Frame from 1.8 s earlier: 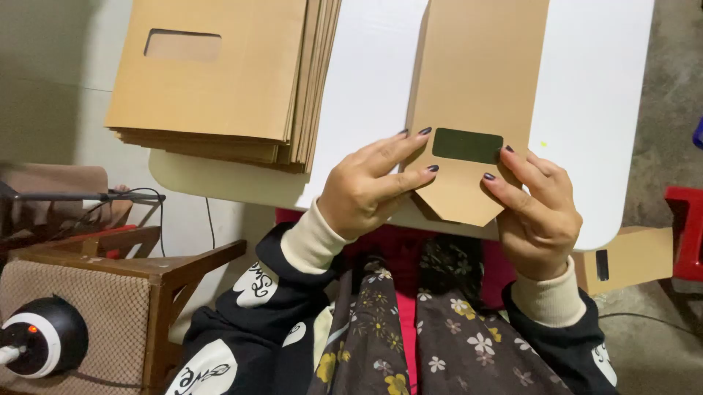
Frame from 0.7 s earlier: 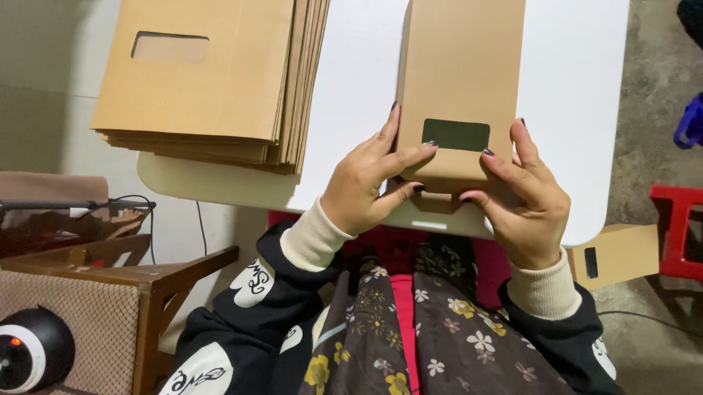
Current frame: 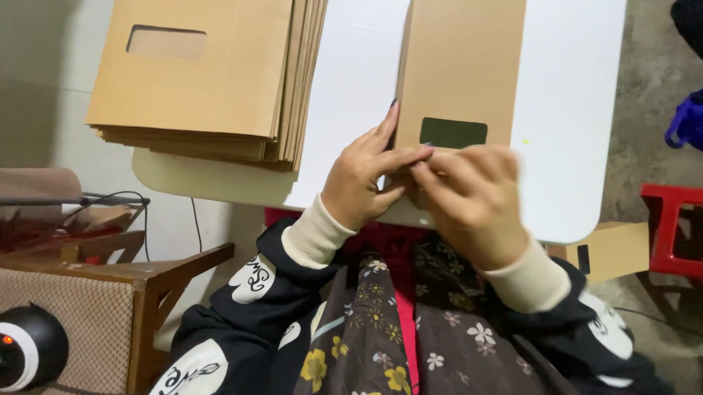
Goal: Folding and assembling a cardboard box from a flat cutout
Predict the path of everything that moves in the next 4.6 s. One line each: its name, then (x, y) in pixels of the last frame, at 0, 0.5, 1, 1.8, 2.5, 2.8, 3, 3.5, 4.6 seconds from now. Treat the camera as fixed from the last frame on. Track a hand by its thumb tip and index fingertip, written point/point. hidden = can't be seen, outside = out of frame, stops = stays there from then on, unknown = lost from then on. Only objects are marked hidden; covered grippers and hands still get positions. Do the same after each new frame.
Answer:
left hand: (404, 177)/(427, 148) (410, 173)/(427, 153) (445, 183)/(460, 158) (421, 181)/(433, 154) (428, 182)/(428, 174) (423, 182)/(419, 177) (430, 178)/(426, 174) (433, 177)/(437, 150) (446, 182)/(459, 170)
right hand: (407, 177)/(416, 167) (479, 177)/(485, 177) (473, 185)/(477, 166) (476, 191)/(486, 174) (468, 179)/(471, 177) (476, 185)/(486, 176) (477, 183)/(487, 179) (483, 182)/(525, 140) (484, 192)/(488, 188)

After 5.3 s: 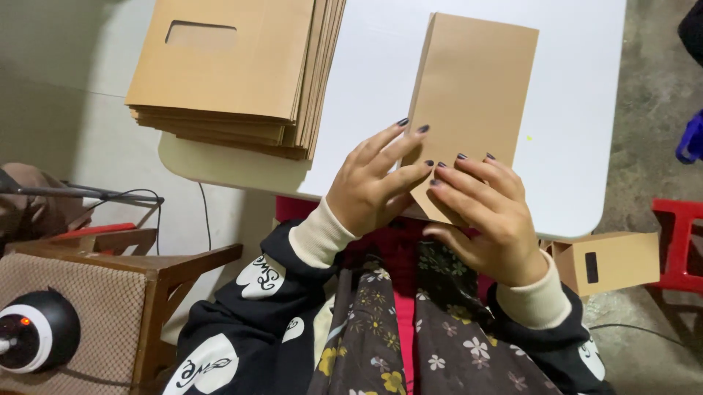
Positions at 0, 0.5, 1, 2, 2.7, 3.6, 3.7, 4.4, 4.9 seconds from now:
left hand: (423, 182)/(432, 165) (412, 175)/(429, 149) (437, 203)/(444, 148) (423, 182)/(437, 165) (393, 176)/(430, 179) (414, 178)/(416, 179) (399, 182)/(420, 180) (414, 179)/(420, 181) (438, 187)/(444, 178)
right hand: (421, 226)/(432, 187) (458, 215)/(474, 163) (457, 201)/(473, 174) (425, 176)/(425, 183) (489, 199)/(500, 202) (491, 198)/(497, 198) (492, 209)/(499, 197) (484, 192)/(484, 195) (502, 188)/(502, 187)

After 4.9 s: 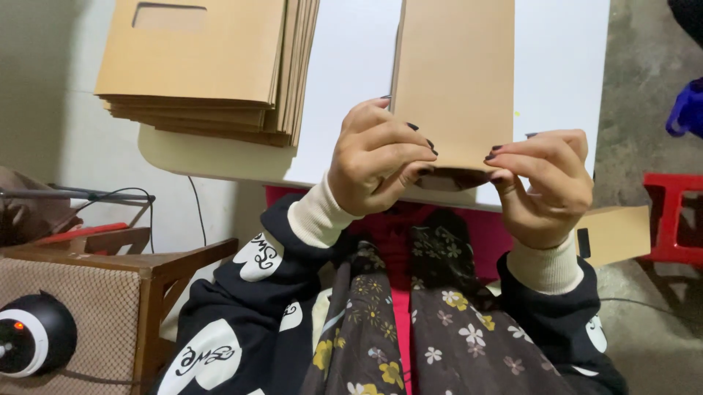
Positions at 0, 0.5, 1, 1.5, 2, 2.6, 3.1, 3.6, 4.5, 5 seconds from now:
left hand: (426, 167)/(432, 158) (424, 153)/(425, 146) (428, 152)/(423, 153) (427, 150)/(423, 149) (426, 144)/(420, 146) (416, 185)/(432, 165) (411, 159)/(433, 147) (390, 162)/(424, 129) (411, 158)/(429, 144) (398, 158)/(422, 148)
right hand: (492, 165)/(492, 165) (474, 153)/(473, 156) (469, 155)/(472, 156) (473, 158)/(470, 156) (466, 142)/(467, 149) (479, 191)/(481, 156) (481, 166)/(461, 169) (455, 170)/(465, 173) (475, 166)/(480, 160) (469, 169)/(482, 168)

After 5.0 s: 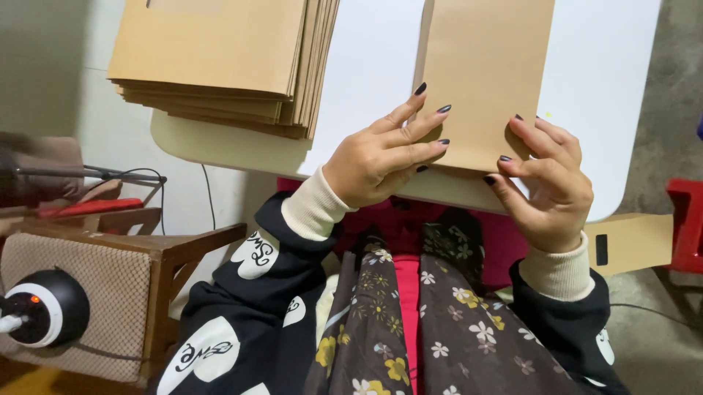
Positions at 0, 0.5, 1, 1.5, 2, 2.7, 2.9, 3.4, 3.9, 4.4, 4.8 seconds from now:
brown cardboard box with window: (483, 79) (477, 78) (492, 65) (508, 68) (504, 65) (505, 64) (516, 63) (511, 81) (508, 85) (507, 80) (512, 79)
left hand: (416, 155)/(443, 148) (429, 183)/(412, 96) (477, 180)/(495, 141) (496, 177)/(517, 148) (490, 177)/(516, 146) (494, 183)/(488, 128) (487, 183)/(456, 122) (449, 173)/(472, 138) (461, 187)/(472, 139) (461, 157)/(469, 138) (467, 160)/(474, 134)
right hand: (491, 171)/(506, 171) (492, 176)/(505, 165) (480, 182)/(490, 158) (524, 175)/(538, 160) (510, 175)/(522, 179) (479, 187)/(493, 177) (504, 153)/(503, 146) (529, 182)/(538, 164) (488, 189)/(507, 169) (513, 176)/(534, 165) (483, 162)/(482, 164)

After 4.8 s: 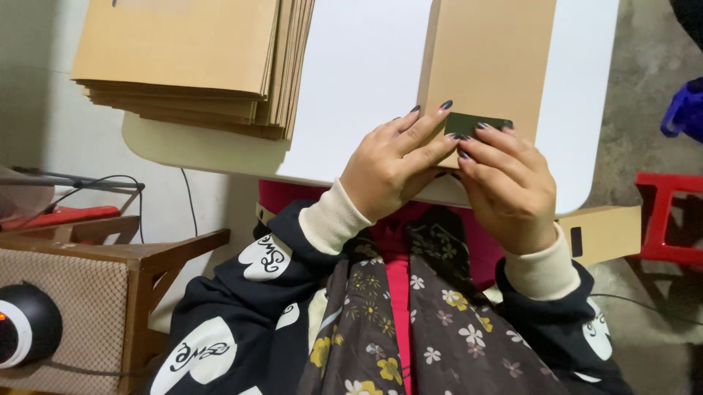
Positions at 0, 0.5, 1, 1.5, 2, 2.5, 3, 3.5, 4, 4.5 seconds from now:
brown cardboard box with window: (487, 81) (481, 78) (466, 83) (518, 78) (514, 74) (514, 74) (512, 71) (514, 69) (510, 73) (504, 76)
left hand: (446, 161)/(452, 136) (417, 166)/(437, 113) (456, 189)/(459, 153) (482, 196)/(477, 156) (478, 194)/(479, 164) (482, 198)/(482, 147) (478, 196)/(487, 154) (458, 186)/(479, 161) (457, 188)/(462, 169) (428, 291)/(445, 260)
right hand: (462, 163)/(461, 165) (491, 183)/(513, 164) (459, 196)/(479, 173) (501, 189)/(505, 173) (488, 172)/(487, 177) (482, 177)/(477, 183) (477, 196)/(491, 186) (493, 199)/(507, 170) (482, 198)/(504, 165) (480, 201)/(500, 166)

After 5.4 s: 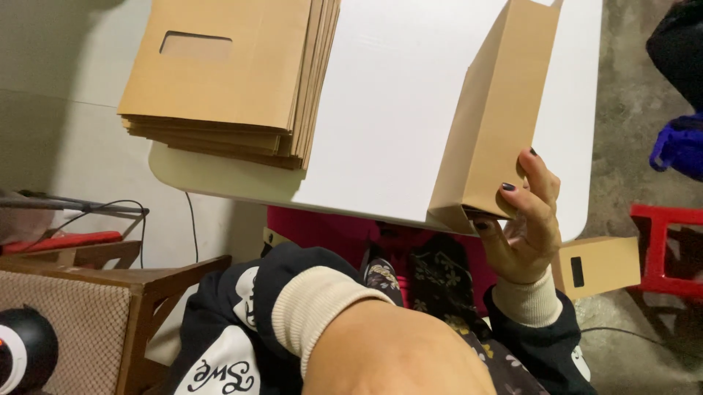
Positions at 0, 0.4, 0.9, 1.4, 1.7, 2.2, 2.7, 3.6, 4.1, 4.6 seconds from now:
brown cardboard box with window: (498, 116) (499, 116) (512, 111) (450, 106) (430, 114) (434, 110) (433, 112) (431, 115) (438, 111) (437, 110)
left hand: outside/(483, 390) (488, 328)/(502, 283) (471, 206)/(477, 197) (403, 195)/(397, 180) (375, 197)/(369, 196) (404, 197)/(414, 177) (403, 197)/(410, 179) (398, 197)/(401, 192) (381, 193)/(391, 190) (413, 205)/(429, 184)
right hand: (479, 220)/(505, 190) (482, 222)/(507, 190) (501, 210)/(503, 205) (445, 213)/(465, 165) (416, 207)/(434, 171) (430, 197)/(438, 182) (473, 201)/(476, 196) (458, 193)/(462, 193) (466, 190)/(466, 193) (462, 194)/(465, 192)

